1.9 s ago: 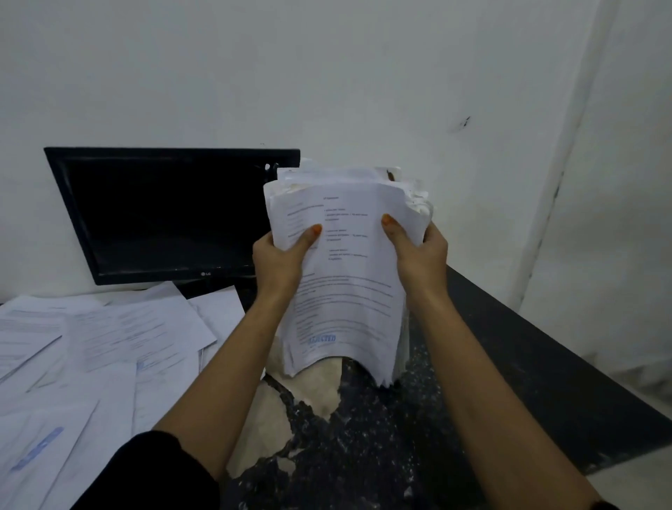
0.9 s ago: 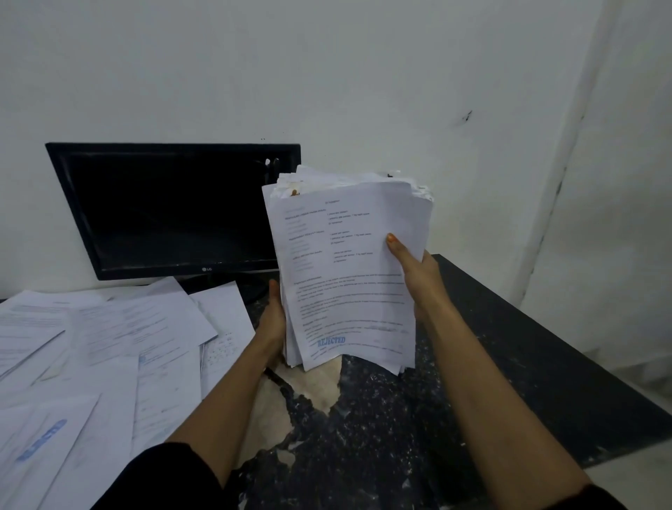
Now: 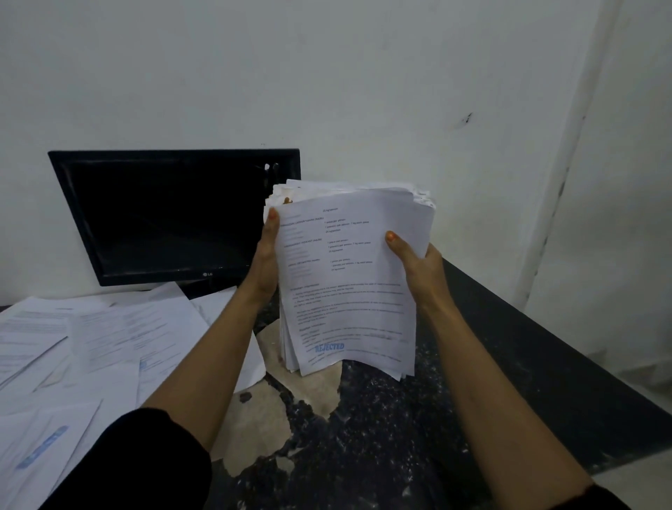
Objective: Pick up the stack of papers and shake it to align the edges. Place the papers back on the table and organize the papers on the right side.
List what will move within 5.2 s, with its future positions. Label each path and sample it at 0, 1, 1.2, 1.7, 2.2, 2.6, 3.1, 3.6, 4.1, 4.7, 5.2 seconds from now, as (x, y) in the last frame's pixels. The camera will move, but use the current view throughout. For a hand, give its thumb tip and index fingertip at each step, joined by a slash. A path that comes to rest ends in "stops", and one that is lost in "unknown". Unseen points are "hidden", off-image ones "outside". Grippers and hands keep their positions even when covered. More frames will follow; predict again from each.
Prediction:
thick stack of printed papers: (350, 279) (348, 273) (346, 277) (348, 276) (340, 288) (337, 357) (341, 361) (353, 366) stops
loose sheets with blue REJECTED stamp: (44, 447) (44, 447) (44, 447) (44, 447) (44, 447) (44, 447) (44, 447) outside outside outside outside
left hand: (275, 209)/(307, 212) (297, 214)/(308, 229) (292, 236)/(304, 244) (303, 272)/(309, 274) (294, 277)/(297, 280) (295, 344)/(275, 345) (286, 355)/(274, 344) (160, 396)/(137, 379) (151, 400)/(136, 388) (152, 402)/(133, 385) (151, 404)/(138, 389)
right hand: (391, 232)/(393, 233) (383, 260)/(395, 248) (377, 282)/(393, 266) (375, 293)/(386, 276) (369, 292)/(378, 275) (373, 347)/(385, 350) (381, 356)/(386, 349) (275, 360)/(284, 332) (187, 342)/(220, 329) (196, 337)/(219, 338) (201, 308)/(225, 320)

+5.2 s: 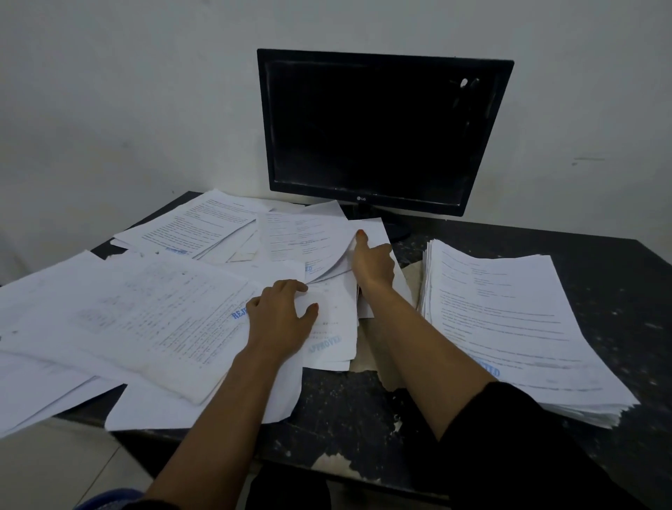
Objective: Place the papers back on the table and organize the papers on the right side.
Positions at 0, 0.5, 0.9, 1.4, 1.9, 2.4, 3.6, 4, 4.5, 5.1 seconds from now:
thick stack of printed papers: (511, 328) (511, 328) (511, 328) (511, 328) (511, 328) (511, 328) (511, 328) (511, 328) (511, 328) (492, 323)
loose sheets with blue REJECTED stamp: (189, 328) (185, 331) (189, 331) (187, 326) (257, 324) (546, 296) (518, 293) (568, 313) (585, 324) (618, 321)
bunch of typed sheets: (307, 248) (322, 258) (325, 283) (338, 287) (367, 286) (516, 316) (517, 316) (532, 296) (551, 297) hidden
left hand: (313, 300)/(303, 284) (310, 290)/(301, 281) (305, 283)/(299, 278) (310, 300)/(267, 281) (313, 284)/(316, 306) (511, 320)/(513, 311) (384, 274)/(390, 276) (394, 274)/(391, 277) (409, 290)/(392, 291) (454, 276)/(421, 268)
right hand: (364, 228)/(376, 246) (379, 270)/(373, 269) (347, 283)/(358, 285) (379, 279)/(384, 272) (415, 281)/(414, 271) (538, 313)/(536, 305) (595, 287)/(606, 291) (522, 312)/(544, 324) (541, 328)/(551, 340) (571, 304)/(578, 305)

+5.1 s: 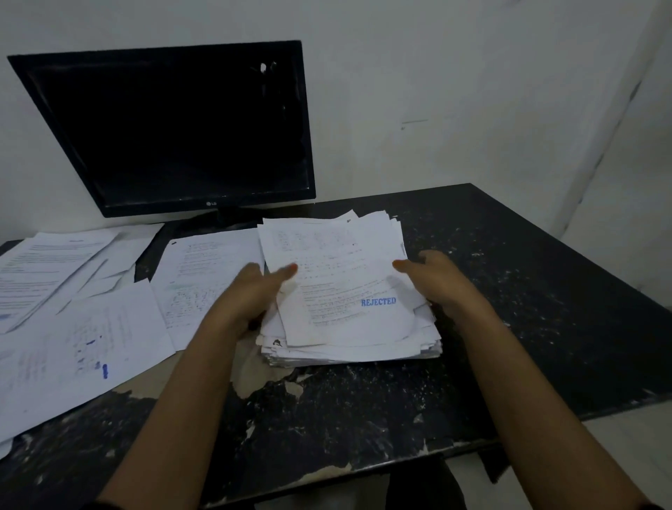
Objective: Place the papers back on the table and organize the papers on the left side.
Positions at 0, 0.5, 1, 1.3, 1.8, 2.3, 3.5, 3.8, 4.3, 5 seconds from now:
thick stack of printed papers: (344, 294) (350, 282) (347, 303) (348, 303) (347, 305) (342, 295) (351, 288) stops
loose sheets with blue ink marks: (76, 355) (76, 355) (76, 355) (76, 355) (76, 355) (76, 355) (42, 386) (35, 380) (50, 375) (83, 243)
left hand: (295, 261)/(272, 261) (307, 212)/(285, 221) (313, 268)/(283, 258) (346, 227)/(332, 214) (370, 213)/(343, 225) (341, 212)/(327, 206) outside outside outside outside
right hand: (397, 258)/(410, 256) (390, 217)/(399, 223) (384, 258)/(392, 251) (355, 335)/(357, 268) (391, 375)/(362, 297) (366, 360)/(352, 297) (93, 386)/(129, 340) (59, 390)/(117, 343) (108, 348)/(162, 303) (177, 249)/(167, 269)

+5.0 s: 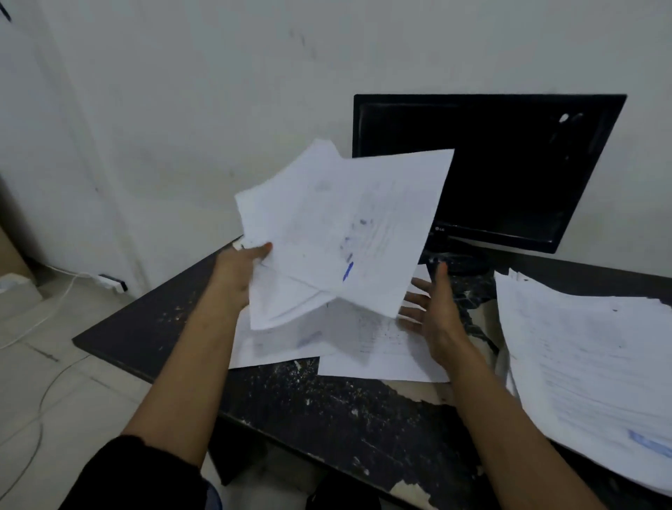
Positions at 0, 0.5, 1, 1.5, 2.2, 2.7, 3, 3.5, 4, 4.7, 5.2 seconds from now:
loose sheets with blue ink marks: (341, 233) (354, 334) (387, 322) (389, 324) (418, 268) (391, 292) (384, 290) (337, 293) (302, 292) (387, 309) (391, 307)
loose sheets with red REJECTED stamp: (301, 247) (301, 247) (301, 247) (301, 247) (301, 247) (302, 247) (292, 257) (278, 258) (303, 240) stops
left hand: (272, 247)/(269, 244) (297, 263)/(296, 273) (339, 296)/(327, 290) (333, 314)/(327, 298) (306, 279)/(306, 264) (311, 277)/(293, 263) (304, 292)/(307, 281) (256, 281)/(249, 277) (248, 268)/(255, 283) (280, 290)/(249, 277) (314, 324)/(302, 292)
right hand: (437, 266)/(409, 277) (413, 322)/(416, 302) (425, 300)/(445, 299) (425, 304)/(431, 304) (457, 280)/(470, 268) (430, 300)/(439, 289) (421, 303)/(428, 294) (379, 293)/(386, 283) (337, 274)/(364, 274) (423, 301)/(423, 280) (427, 296)/(427, 276)

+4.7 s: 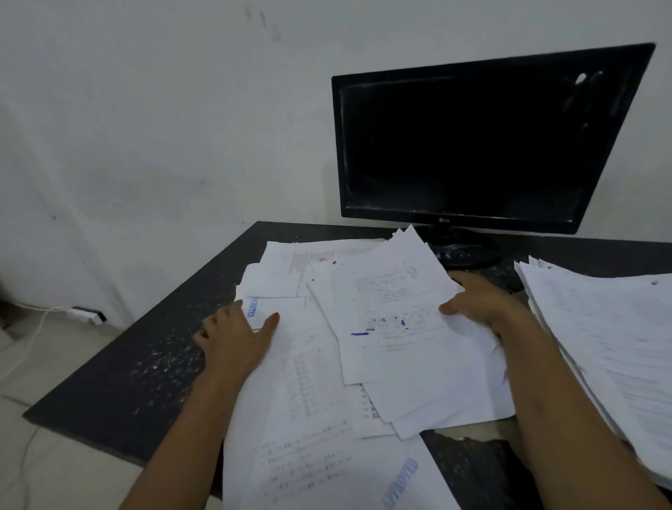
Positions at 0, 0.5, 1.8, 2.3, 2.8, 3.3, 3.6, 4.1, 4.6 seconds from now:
loose sheets with blue ink marks: (404, 326) (407, 323) (347, 349) (314, 387) (312, 373) (358, 307) (379, 318) (447, 339) (472, 356)
loose sheets with red REJECTED stamp: (299, 265) (299, 265) (299, 265) (299, 265) (299, 265) (299, 275) (305, 279) (319, 297) (330, 293)
left hand: (274, 315)/(236, 303) (319, 353)/(299, 313) (229, 284)/(225, 300) (211, 350)/(197, 333) (210, 323)/(210, 335) (263, 311)/(257, 286) (301, 318)/(292, 288) (312, 341)/(302, 289) (301, 308)/(296, 298)
right hand: (442, 309)/(436, 283) (445, 302)/(441, 278) (384, 322)/(371, 307) (331, 333)/(341, 320) (344, 326)/(361, 318) (405, 302)/(405, 291) (436, 292)/(431, 290) (507, 297)/(510, 285) (546, 325)/(549, 313)

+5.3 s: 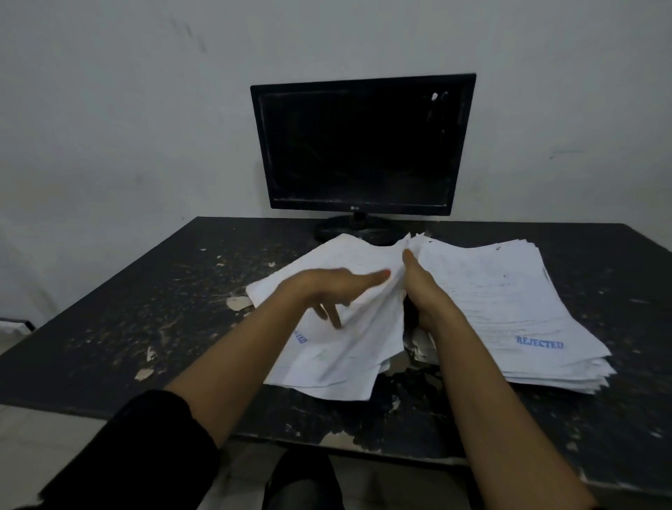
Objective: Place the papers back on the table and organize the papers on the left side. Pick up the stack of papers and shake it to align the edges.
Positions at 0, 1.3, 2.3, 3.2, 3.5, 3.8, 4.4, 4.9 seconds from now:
loose sheets with blue ink marks: (341, 352) (299, 233) (288, 216) (311, 224) (392, 260) (480, 296) (483, 302) (484, 303)
loose sheets with red REJECTED stamp: (331, 305) (290, 237) (278, 219) (310, 222) (393, 260) (480, 293) (482, 299) (484, 299)
left hand: (387, 272)/(358, 286) (236, 213)/(230, 201) (238, 183)/(232, 176) (276, 234)/(267, 217) (354, 254)/(351, 249) (434, 283)/(424, 281) (443, 232)/(424, 239) (439, 219)/(422, 230)
right hand: (400, 250)/(396, 270) (344, 191)/(348, 180) (336, 174)/(342, 164) (346, 234)/(355, 212) (431, 250)/(441, 244) (519, 273)/(528, 271) (542, 252)/(556, 261) (529, 236)/(526, 243)

